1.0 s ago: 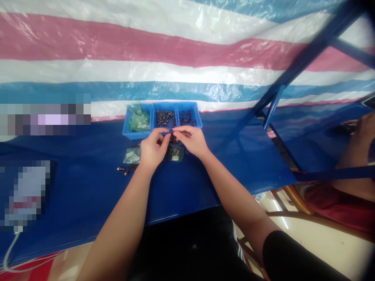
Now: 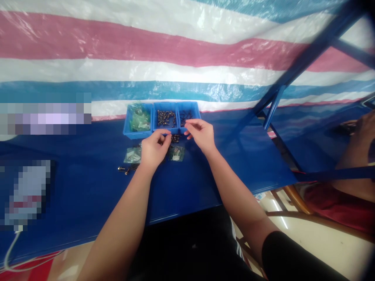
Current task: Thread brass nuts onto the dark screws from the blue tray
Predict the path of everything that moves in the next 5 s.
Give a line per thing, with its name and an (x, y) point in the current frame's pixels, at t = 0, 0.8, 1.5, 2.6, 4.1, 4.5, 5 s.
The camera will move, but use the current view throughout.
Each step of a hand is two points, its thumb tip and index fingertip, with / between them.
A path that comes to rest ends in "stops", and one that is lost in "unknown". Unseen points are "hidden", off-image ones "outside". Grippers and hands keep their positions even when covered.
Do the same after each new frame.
small dark screw with brass nut: hidden (177, 139) (173, 135) (172, 134) stops
right hand: (186, 124)/(186, 123) (179, 143)/(177, 142) (175, 139)/(174, 139) (174, 138)/(172, 133) stops

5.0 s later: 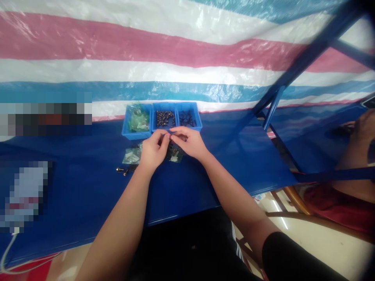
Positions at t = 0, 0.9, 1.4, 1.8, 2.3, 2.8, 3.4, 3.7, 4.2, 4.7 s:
small dark screw with brass nut: (170, 133) (171, 133) (170, 134) (171, 133) (171, 133) (171, 133) (171, 133) (170, 132) (171, 133) (179, 128)
right hand: (172, 138)/(170, 132) (173, 137)/(170, 133) (172, 138)/(170, 134) (174, 137)/(171, 133) (173, 137)/(171, 132) (173, 136)/(171, 131) (172, 138)/(170, 132) (172, 137)/(170, 132) (173, 137)/(171, 133) (179, 131)/(179, 128)

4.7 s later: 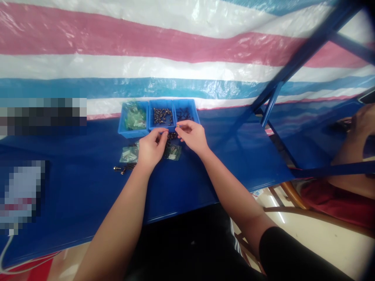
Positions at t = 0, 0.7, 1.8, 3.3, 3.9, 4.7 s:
left hand: (166, 134)/(167, 132) (156, 130)/(158, 135) (163, 133)/(163, 129) (166, 134)/(166, 132) stops
right hand: (176, 129)/(176, 126) (174, 131)/(171, 128) (170, 136)/(169, 135) (169, 134)/(170, 131) stops

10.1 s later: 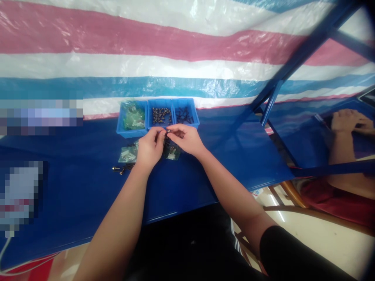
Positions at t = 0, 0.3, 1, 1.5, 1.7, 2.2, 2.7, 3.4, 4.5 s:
left hand: (164, 134)/(164, 132) (165, 133)/(164, 132) (163, 133)/(163, 131) (167, 135)/(165, 132) (165, 135)/(165, 133) (164, 134)/(165, 133) (165, 134)/(166, 135) (163, 134)/(164, 134) (158, 135)/(156, 141)
right hand: (168, 135)/(166, 130) (168, 134)/(167, 130) (168, 136)/(166, 130) (169, 132)/(167, 129) (168, 133)/(167, 131) (167, 134)/(166, 129) (167, 133)/(166, 129) (169, 134)/(167, 130) (139, 105)/(138, 106)

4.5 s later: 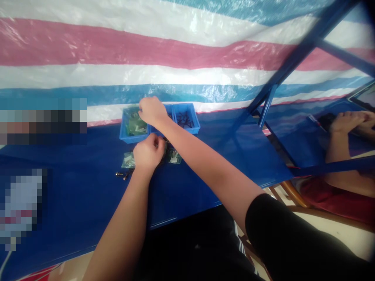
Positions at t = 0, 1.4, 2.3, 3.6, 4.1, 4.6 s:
small dark screw with brass nut: hidden (171, 143) (168, 138) (166, 136) stops
left hand: (161, 139)/(159, 146) (162, 138)/(160, 144) (166, 141)/(165, 137) (164, 137)/(165, 138) (168, 139)/(166, 135) (165, 138)/(165, 135)
right hand: (141, 111)/(141, 112) (172, 144)/(175, 144) (172, 140)/(169, 137) (168, 139)/(166, 134) stops

